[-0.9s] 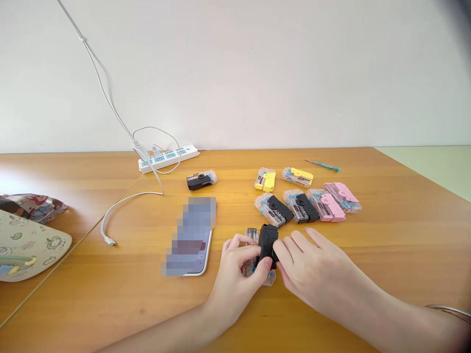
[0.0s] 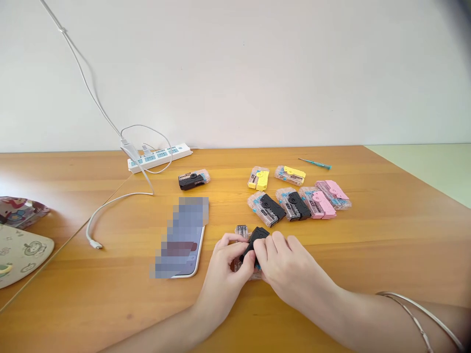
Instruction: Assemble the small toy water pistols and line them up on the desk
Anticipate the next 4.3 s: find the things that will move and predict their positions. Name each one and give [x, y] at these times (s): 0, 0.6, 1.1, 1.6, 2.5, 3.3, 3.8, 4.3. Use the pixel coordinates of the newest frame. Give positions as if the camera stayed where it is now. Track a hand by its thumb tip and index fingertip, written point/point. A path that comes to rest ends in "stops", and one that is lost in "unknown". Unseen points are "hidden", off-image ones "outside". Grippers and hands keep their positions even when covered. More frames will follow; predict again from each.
clear water pistol body: [244, 245] [241, 246] [241, 242] [243, 238] [244, 233] stops
black pistol grip shell: [256, 241] [252, 240] [259, 237] [266, 242] [256, 267] [249, 264] [254, 267] [256, 264]
round black pivot cap: hidden hidden hidden hidden [264, 256] [272, 252] [277, 250] [277, 250]
left hand: [252, 250]/[253, 273] [246, 242]/[252, 256] [252, 246]/[253, 267] [256, 253]/[265, 264] [257, 255]/[259, 271] [248, 247]/[242, 269] [254, 249]/[261, 272] [254, 248]/[262, 270]
right hand: [267, 255]/[273, 261] [272, 250]/[266, 257] [282, 246]/[274, 253] [286, 239]/[282, 245] [274, 256]/[271, 256] [270, 251]/[266, 255] [286, 237]/[286, 250] [288, 241]/[278, 238]

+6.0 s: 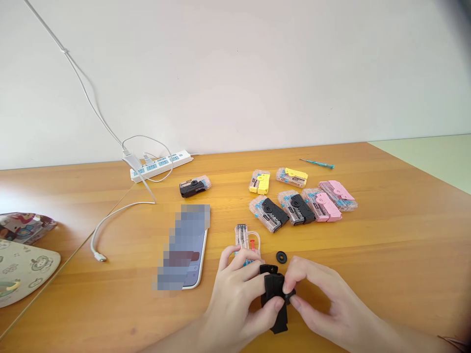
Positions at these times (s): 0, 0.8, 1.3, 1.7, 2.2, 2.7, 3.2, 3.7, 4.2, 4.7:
black pistol grip shell: [274, 296] [275, 298] [274, 296] [270, 294] [270, 293] [279, 272] [279, 258] [267, 251] [266, 251] [271, 255]
round black pivot cap: [281, 257] [281, 257] [281, 257] [281, 257] [281, 257] [281, 257] [281, 257] [281, 257] [285, 255] [289, 277]
left hand: [280, 289]/[283, 292] [281, 292]/[279, 294] [279, 296]/[278, 300] [277, 294]/[282, 297] [277, 293]/[279, 297] [276, 284]/[289, 270] [278, 310]/[287, 274] [264, 267]/[271, 273] [263, 264]/[273, 272] [267, 269]/[267, 277]
right hand: [299, 290]/[291, 297] [298, 290]/[294, 293] [297, 297]/[295, 305] [291, 294]/[291, 307] [282, 294]/[294, 306] [297, 276]/[293, 282] [299, 267]/[289, 276] [292, 251]/[280, 249] [286, 253]/[283, 258] [295, 272]/[289, 275]

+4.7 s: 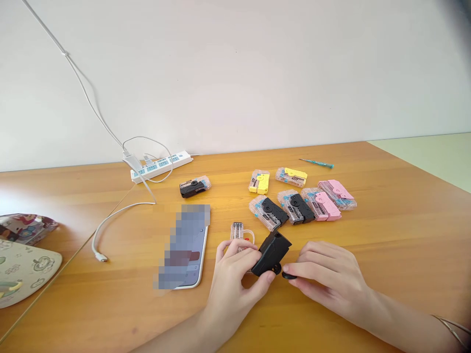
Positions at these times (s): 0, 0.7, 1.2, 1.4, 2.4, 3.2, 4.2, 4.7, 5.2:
clear water pistol body: [240, 234] [240, 234] [240, 234] [240, 234] [240, 234] [257, 256] [274, 284] [263, 280] [258, 272]
black pistol grip shell: [271, 254] [278, 258] [281, 266] [279, 262] [280, 263] [296, 233] [295, 229] [296, 233] [293, 246]
round black pivot cap: [288, 276] [281, 278] [283, 284] [282, 280] [281, 278] [291, 244] [287, 235] [287, 231] [285, 249]
left hand: [266, 268]/[267, 276] [273, 275]/[267, 282] [268, 278]/[262, 288] [267, 276]/[261, 285] [270, 276]/[266, 287] [286, 303]/[300, 320] [271, 296]/[281, 271] [270, 263]/[264, 264] [258, 248]/[260, 251]
right hand: [295, 271]/[289, 274] [291, 278]/[288, 288] [282, 281]/[288, 278] [280, 278]/[287, 279] [280, 278]/[283, 269] [292, 235]/[294, 233] [291, 231]/[292, 223] [292, 231]/[288, 230] [292, 244]/[282, 239]

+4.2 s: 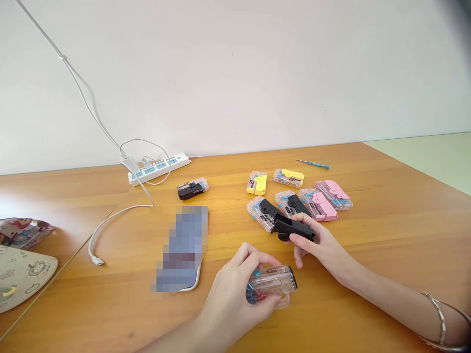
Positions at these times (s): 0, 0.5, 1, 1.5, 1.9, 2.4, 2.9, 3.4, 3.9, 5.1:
clear water pistol body: [271, 285] [260, 281] [255, 273] [250, 251] [251, 256] [260, 263] [260, 263] [261, 264] [260, 260] [253, 249]
black pistol grip shell: [292, 229] [293, 234] [290, 246] [291, 255] [287, 263] [286, 288] [286, 290] [288, 290] [288, 280] [284, 267]
round black pivot cap: [284, 236] [284, 232] [282, 249] [281, 259] [277, 273] [275, 300] [278, 307] [282, 306] [279, 295] hidden
left hand: [269, 298]/[278, 272] [267, 264]/[261, 266] [255, 249]/[257, 252] [252, 246]/[247, 229] [257, 249]/[247, 243] [260, 254]/[262, 246] [256, 252]/[262, 246] [256, 252]/[260, 247] [256, 255]/[259, 243] [247, 242]/[247, 235]
right hand: [288, 232]/[289, 224] [289, 232]/[285, 230] [288, 245]/[280, 240] [291, 258]/[278, 248] [283, 268]/[277, 254] [277, 294]/[262, 273] [277, 297]/[261, 281] [281, 298]/[266, 285] [278, 285]/[264, 267] [287, 271]/[278, 257]

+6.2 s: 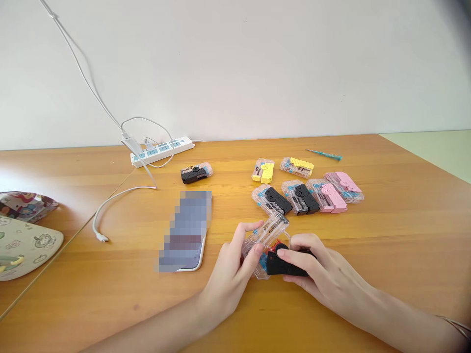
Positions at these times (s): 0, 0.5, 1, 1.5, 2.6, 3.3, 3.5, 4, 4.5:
clear water pistol body: [264, 243] [267, 242] [264, 240] [264, 241] [264, 240] [265, 239] [265, 239] [266, 234] [277, 248]
black pistol grip shell: [287, 262] [290, 262] [291, 259] [295, 256] [286, 262] [289, 258] [290, 258] [296, 246] [310, 248]
left hand: [263, 241]/[265, 230] [263, 241]/[268, 227] [261, 238]/[267, 225] [260, 239]/[266, 225] [263, 242]/[266, 221] [264, 246]/[263, 220] [266, 249]/[262, 219] [271, 254]/[268, 244] [272, 262]/[283, 242]
right hand: [293, 264]/[277, 254] [295, 264]/[279, 255] [297, 260]/[281, 254] [296, 261]/[282, 253] [290, 263]/[275, 256] [294, 258]/[277, 252] [293, 258]/[279, 252] [296, 258]/[290, 234] [290, 254]/[284, 239]

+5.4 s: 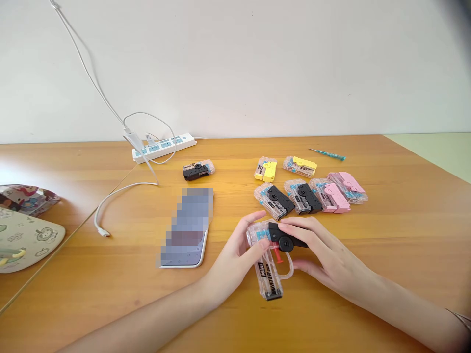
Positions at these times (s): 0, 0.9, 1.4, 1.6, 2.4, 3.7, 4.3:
clear water pistol body: [268, 259] [265, 272] [260, 266] [260, 264] [260, 265] [263, 267] [267, 272]
black pistol grip shell: [289, 236] [294, 261] [293, 255] [292, 255] [288, 260] [289, 269] [289, 274]
round black pivot cap: [286, 243] [285, 271] [284, 264] [281, 264] [278, 268] [278, 274] [281, 281]
left hand: [274, 238]/[268, 215] [269, 247]/[273, 238] [261, 242]/[265, 233] [259, 242]/[263, 233] [260, 241]/[265, 236] [259, 243]/[265, 237] [262, 252]/[270, 242]
right hand: [293, 253]/[280, 230] [289, 266]/[276, 237] [292, 256]/[285, 240] [291, 261]/[286, 256] [284, 266]/[282, 272] [278, 267]/[275, 278] [281, 271]/[286, 283]

